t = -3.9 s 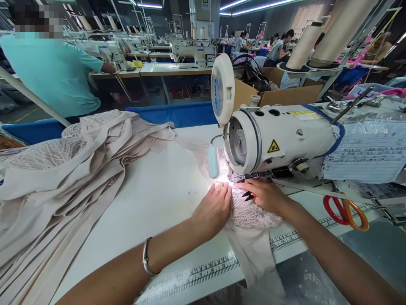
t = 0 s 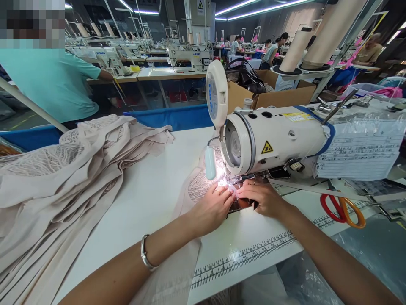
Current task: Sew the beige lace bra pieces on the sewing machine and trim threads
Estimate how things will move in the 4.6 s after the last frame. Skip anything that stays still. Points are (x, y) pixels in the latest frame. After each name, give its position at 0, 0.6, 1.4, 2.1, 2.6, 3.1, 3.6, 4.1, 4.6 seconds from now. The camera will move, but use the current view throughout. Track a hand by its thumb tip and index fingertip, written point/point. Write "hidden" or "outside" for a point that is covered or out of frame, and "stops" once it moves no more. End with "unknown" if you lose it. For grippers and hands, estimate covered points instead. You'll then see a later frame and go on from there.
beige lace bra: (206, 185) (200, 177) (196, 171) stops
beige lace bra: (65, 161) (65, 161) (49, 163) (165, 224) (243, 266) (232, 274) (226, 269) (216, 287) (208, 283)
small black thread snips: (252, 203) (251, 198) (250, 221) (267, 225) (244, 266) (242, 241) (229, 261) (216, 280) (223, 268)
left hand: (226, 205)/(234, 198) (214, 195)/(229, 190) (146, 156)/(154, 152) unknown
right hand: (248, 195)/(238, 198) (258, 195)/(241, 194) (255, 213)/(249, 218) (261, 215)/(244, 214) (235, 271)/(234, 292) (229, 236)/(235, 248) (214, 248)/(227, 257) (207, 293)/(227, 296) (210, 274)/(227, 284)

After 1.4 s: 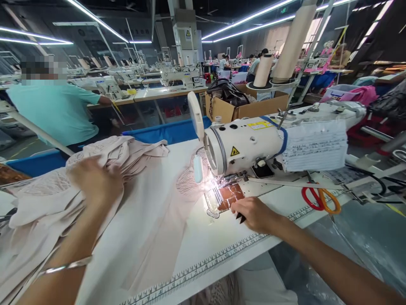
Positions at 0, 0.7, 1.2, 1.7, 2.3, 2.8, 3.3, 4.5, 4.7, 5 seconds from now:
beige lace bra: (73, 178) (162, 218) (227, 248) (218, 255) (216, 255) (207, 269) (200, 267) (240, 228) (238, 225) (238, 225)
small black thread snips: (241, 218) (253, 218) (233, 254) (232, 235) (221, 252) (210, 270) (216, 259) (234, 193) (235, 192) (233, 195)
right hand: (245, 211)/(240, 216) (248, 210)/(232, 210) (224, 258)/(224, 276) (219, 229)/(227, 242) (208, 243)/(220, 250) (202, 281)/(220, 282) (205, 266)/(219, 272) (233, 192)/(233, 192) (231, 191)/(232, 194) (230, 193)/(231, 196)

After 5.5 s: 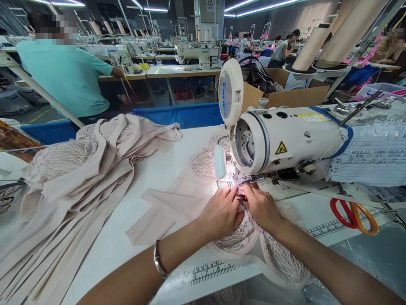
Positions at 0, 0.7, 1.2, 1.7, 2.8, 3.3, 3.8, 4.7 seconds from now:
beige lace bra: (257, 230) (255, 230) (256, 230) (250, 221) (243, 214) (242, 212) (242, 210) (245, 208)
small black thread snips: (241, 198) (242, 200) (246, 201) (239, 192) (251, 203) (251, 200) (253, 198) (263, 207)
left hand: (241, 211)/(237, 204) (243, 210)/(238, 188) (241, 210)/(239, 203) (228, 201)/(235, 200) (241, 212)/(238, 207) (245, 221)/(237, 199) (245, 217)/(239, 193) (246, 211)/(239, 198)
right hand: (245, 193)/(240, 194) (248, 193)/(237, 184) (252, 194)/(242, 191) (246, 187)/(241, 192) (256, 202)/(239, 187) (259, 198)/(238, 188) (259, 192)/(237, 189) (268, 198)/(247, 198)

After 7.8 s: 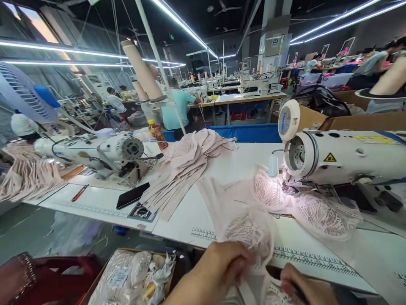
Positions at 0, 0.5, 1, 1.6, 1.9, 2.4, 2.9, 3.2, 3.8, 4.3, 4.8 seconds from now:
beige lace bra: (257, 258) outside outside outside outside outside outside outside outside outside outside
small black thread snips: (299, 293) outside (329, 298) outside outside outside outside outside outside outside outside
left hand: (244, 263)/(257, 271) outside (257, 277)/(240, 281) (287, 284)/(275, 286) outside outside (270, 292)/(263, 289) (264, 283)/(259, 286) outside/(271, 294) outside outside
right hand: (276, 286)/(284, 293) outside (317, 296)/outside outside outside outside outside outside outside outside outside

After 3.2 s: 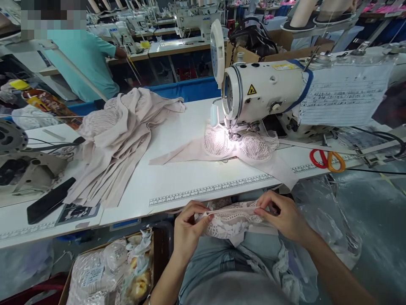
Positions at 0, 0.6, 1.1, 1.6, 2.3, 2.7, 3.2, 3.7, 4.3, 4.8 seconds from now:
beige lace bra: (233, 222) (237, 229) (239, 228) (243, 229) (241, 227) (240, 223) (238, 226) (226, 214) (230, 212) (237, 226)
small black thread snips: (273, 208) (277, 207) (290, 223) (274, 222) (262, 201) (259, 201) (285, 208) (284, 197) (286, 193) (258, 218)
left hand: (213, 212)/(210, 216) (224, 227)/(218, 217) (236, 216)/(229, 227) (238, 217)/(232, 227) (236, 224)/(230, 234) (232, 217)/(225, 230) (221, 224)/(217, 233) (200, 210)/(196, 212) (201, 206)/(199, 207) (244, 221)/(246, 226)
right hand: (255, 207)/(263, 211) (256, 212)/(262, 219) (282, 224)/(279, 238) (257, 223)/(250, 216) (247, 209)/(251, 210) (243, 202)/(245, 197) (264, 208)/(263, 212) (266, 194)/(264, 198) (264, 193)/(262, 197) (246, 219)/(248, 224)

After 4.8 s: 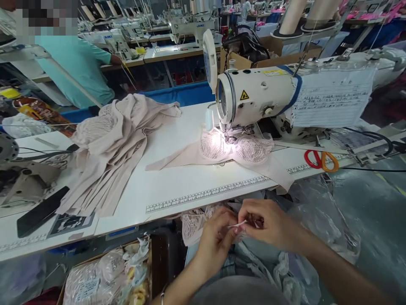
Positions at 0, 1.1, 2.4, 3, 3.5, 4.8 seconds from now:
beige lace bra: (235, 230) (238, 227) (218, 240) (222, 219) stops
small black thread snips: (255, 222) (243, 213) (266, 216) hidden hidden (243, 154)
left hand: (241, 225)/(243, 230) (239, 215)/(239, 221) (196, 228)/(191, 243) (214, 222)/(223, 219) (225, 156)/(226, 157) (215, 151)/(221, 151)
right hand: (242, 223)/(245, 228) (236, 214)/(237, 214) (247, 226)/(259, 227) (275, 170)/(261, 164) (267, 125)/(262, 124) (248, 151)/(229, 146)

